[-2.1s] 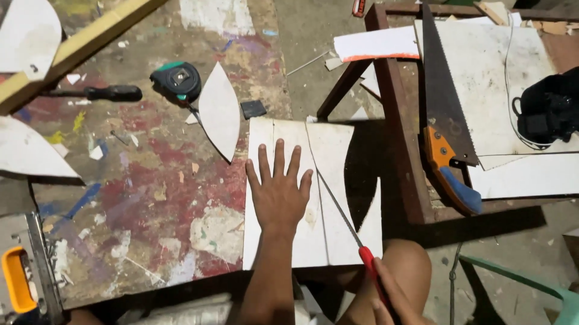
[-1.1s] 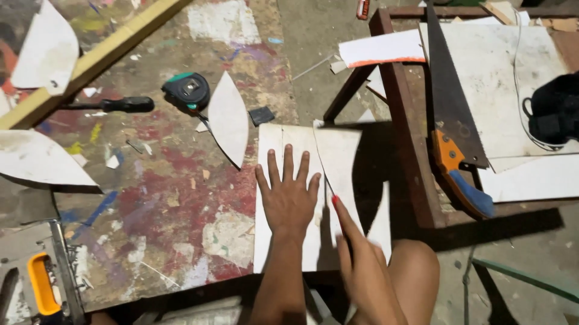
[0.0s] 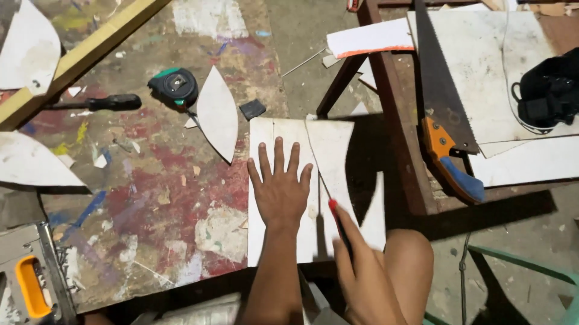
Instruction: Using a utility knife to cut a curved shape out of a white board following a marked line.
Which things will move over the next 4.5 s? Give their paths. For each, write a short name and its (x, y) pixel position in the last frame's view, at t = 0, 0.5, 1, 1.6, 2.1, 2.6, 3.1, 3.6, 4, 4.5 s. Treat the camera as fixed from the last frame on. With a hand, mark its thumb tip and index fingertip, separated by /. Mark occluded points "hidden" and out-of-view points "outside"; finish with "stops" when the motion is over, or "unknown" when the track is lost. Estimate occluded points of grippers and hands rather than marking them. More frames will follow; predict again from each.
red-handled keyhole saw knife: (334, 209) (332, 191) (326, 178) (351, 226) (329, 190) (345, 221) (360, 236) (343, 196) (350, 209) (323, 165)
white board with curved cuts: (313, 191) (311, 184) (312, 182) (313, 184) (311, 180) (316, 190) (316, 186) (306, 159) stops
white leaf-shaped cutout: (218, 113) (218, 113) (218, 113) (218, 113) (218, 113) (218, 113) (218, 113) (226, 94) stops
small dark sandpaper square: (252, 109) (252, 109) (252, 109) (252, 109) (252, 109) (252, 109) (252, 109) (261, 73) (270, 74) (270, 74)
left hand: (310, 161)/(296, 136) (309, 161)/(296, 136) (316, 164)/(296, 136) (316, 162)/(297, 135) (316, 160)/(297, 134) (319, 164)/(301, 135) (308, 157)/(285, 132) (299, 150)/(289, 122) (298, 156)/(295, 130) (297, 157)/(294, 131)
right hand: (339, 231)/(336, 195) (338, 214)/(337, 187) (331, 197)/(332, 174) (363, 270)/(363, 234) (337, 217)/(338, 189) (349, 247)/(354, 211) (372, 271)/(370, 237) (352, 224)/(349, 196) (368, 248)/(364, 216) (326, 182)/(325, 159)

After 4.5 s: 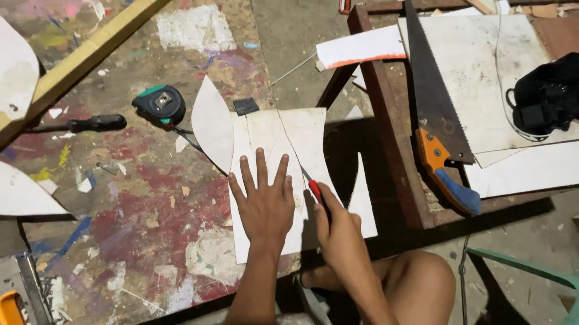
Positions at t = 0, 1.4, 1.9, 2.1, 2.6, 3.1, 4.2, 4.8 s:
red-handled keyhole saw knife: (315, 189) (323, 189) (320, 185) (317, 178) (314, 202) (314, 198) (341, 224) (310, 192)
white leaf-shaped cutout: (213, 124) (213, 124) (213, 124) (213, 124) (213, 124) (228, 109) (228, 104) (228, 104)
left hand: (290, 180)/(285, 153) (294, 172)/(284, 152) (290, 174)/(280, 149) (290, 174)/(279, 147) (290, 173)/(278, 146) (300, 177)/(307, 148) (301, 173)/(303, 146) (298, 172)/(301, 146)
right hand: (319, 208)/(318, 182) (326, 213)/(325, 185) (326, 199)/(322, 176) (320, 193)/(319, 172) (315, 233)/(321, 200) (319, 226)/(317, 190) (353, 248)/(352, 216) (317, 212)/(316, 184)

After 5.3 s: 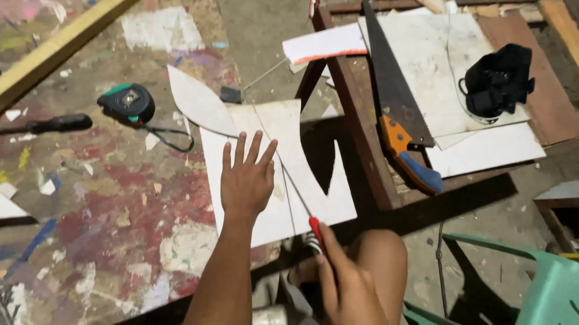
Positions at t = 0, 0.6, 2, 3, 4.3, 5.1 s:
red-handled keyhole saw knife: (313, 222) (311, 222) (291, 191) (311, 218) (293, 234) (278, 207)
right hand: (321, 263)/(320, 222) (315, 249)/(317, 216) (295, 212)/(293, 185) (323, 253)/(323, 213) (298, 274)/(298, 232) (275, 245)/(282, 204)

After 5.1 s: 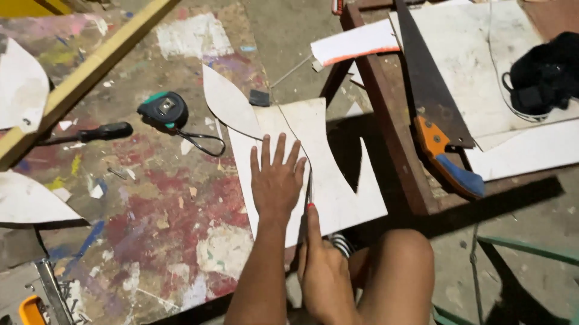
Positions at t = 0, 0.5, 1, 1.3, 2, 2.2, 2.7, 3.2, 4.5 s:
red-handled keyhole saw knife: (311, 208) (338, 203) (361, 260) (344, 222) (324, 191) (327, 194) (324, 184) (341, 197) (367, 238)
left hand: (306, 161)/(299, 140) (309, 185)/(305, 157) (308, 180)/(305, 152) (307, 180)/(304, 153) (307, 182)/(302, 153) (310, 184)/(306, 154) (306, 177)/(305, 153) stops
right hand: (309, 246)/(315, 205) (346, 227)/(342, 198) (385, 301)/(375, 264) (355, 250)/(351, 215) (332, 211)/(328, 184) (336, 213)/(332, 189) (330, 198)/(328, 179) (351, 221)/(349, 193) (376, 281)/(372, 240)

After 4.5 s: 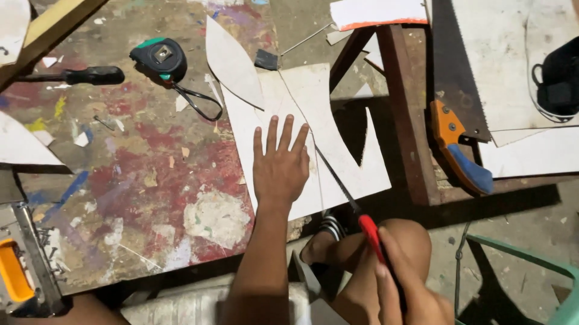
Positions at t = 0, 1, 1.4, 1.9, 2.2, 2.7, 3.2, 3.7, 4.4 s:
red-handled keyhole saw knife: (365, 220) (329, 172) (325, 159) (326, 171) (320, 180) (323, 177) (321, 156) (324, 169) (353, 243)
white board with curved cuts: (304, 141) (305, 142) (305, 141) (302, 142) (295, 137) (296, 141) (292, 136) stops
white leaf-shaped cutout: (233, 63) (233, 63) (233, 63) (233, 63) (227, 66) (225, 71) (221, 70) (217, 71) (222, 72)
small dark sandpaper square: (266, 60) (266, 60) (266, 60) (266, 60) (250, 51) (251, 54) (251, 53) (257, 50) (257, 50)
left hand: (306, 154)/(306, 126) (306, 150)/(307, 127) (307, 150)/(308, 126) (308, 154)/(305, 125) (305, 147)/(299, 119) (303, 146)/(297, 119) (300, 142)/(296, 119) (299, 143)/(291, 115) (298, 144)/(292, 115)
right hand: (369, 265)/(370, 224) (331, 195)/(334, 169) (329, 165)/(325, 150) (329, 196)/(331, 169) (321, 213)/(329, 189) (320, 190)/(323, 213) (319, 165)/(323, 188) (326, 182)/(327, 203) (365, 276)/(357, 279)

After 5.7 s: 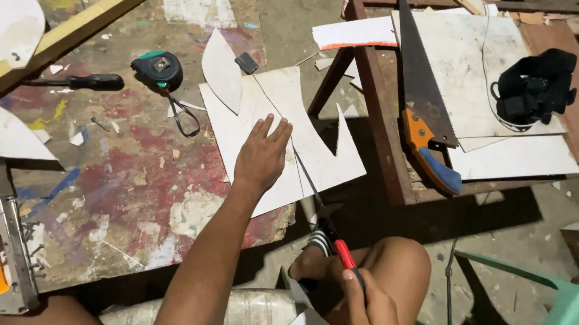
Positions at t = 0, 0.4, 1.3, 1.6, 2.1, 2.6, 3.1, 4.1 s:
red-handled keyhole saw knife: (337, 240) (322, 225) (332, 214) (329, 197) (296, 162) (294, 167) (293, 159) (293, 178)
left hand: (284, 145)/(291, 123) (283, 142)/(289, 120) (284, 147)/(293, 124) (278, 142)/(279, 116) (291, 137)/(280, 115) (284, 143)/(292, 117) (279, 142)/(280, 114) (269, 71)/(262, 73)
right hand: (351, 275)/(340, 275) (330, 256)/(322, 276) (348, 250)/(354, 221) (345, 230)/(343, 193) (301, 173)/(302, 157) (293, 191)/(302, 170) (289, 200)/(292, 167) (284, 199)/(293, 216)

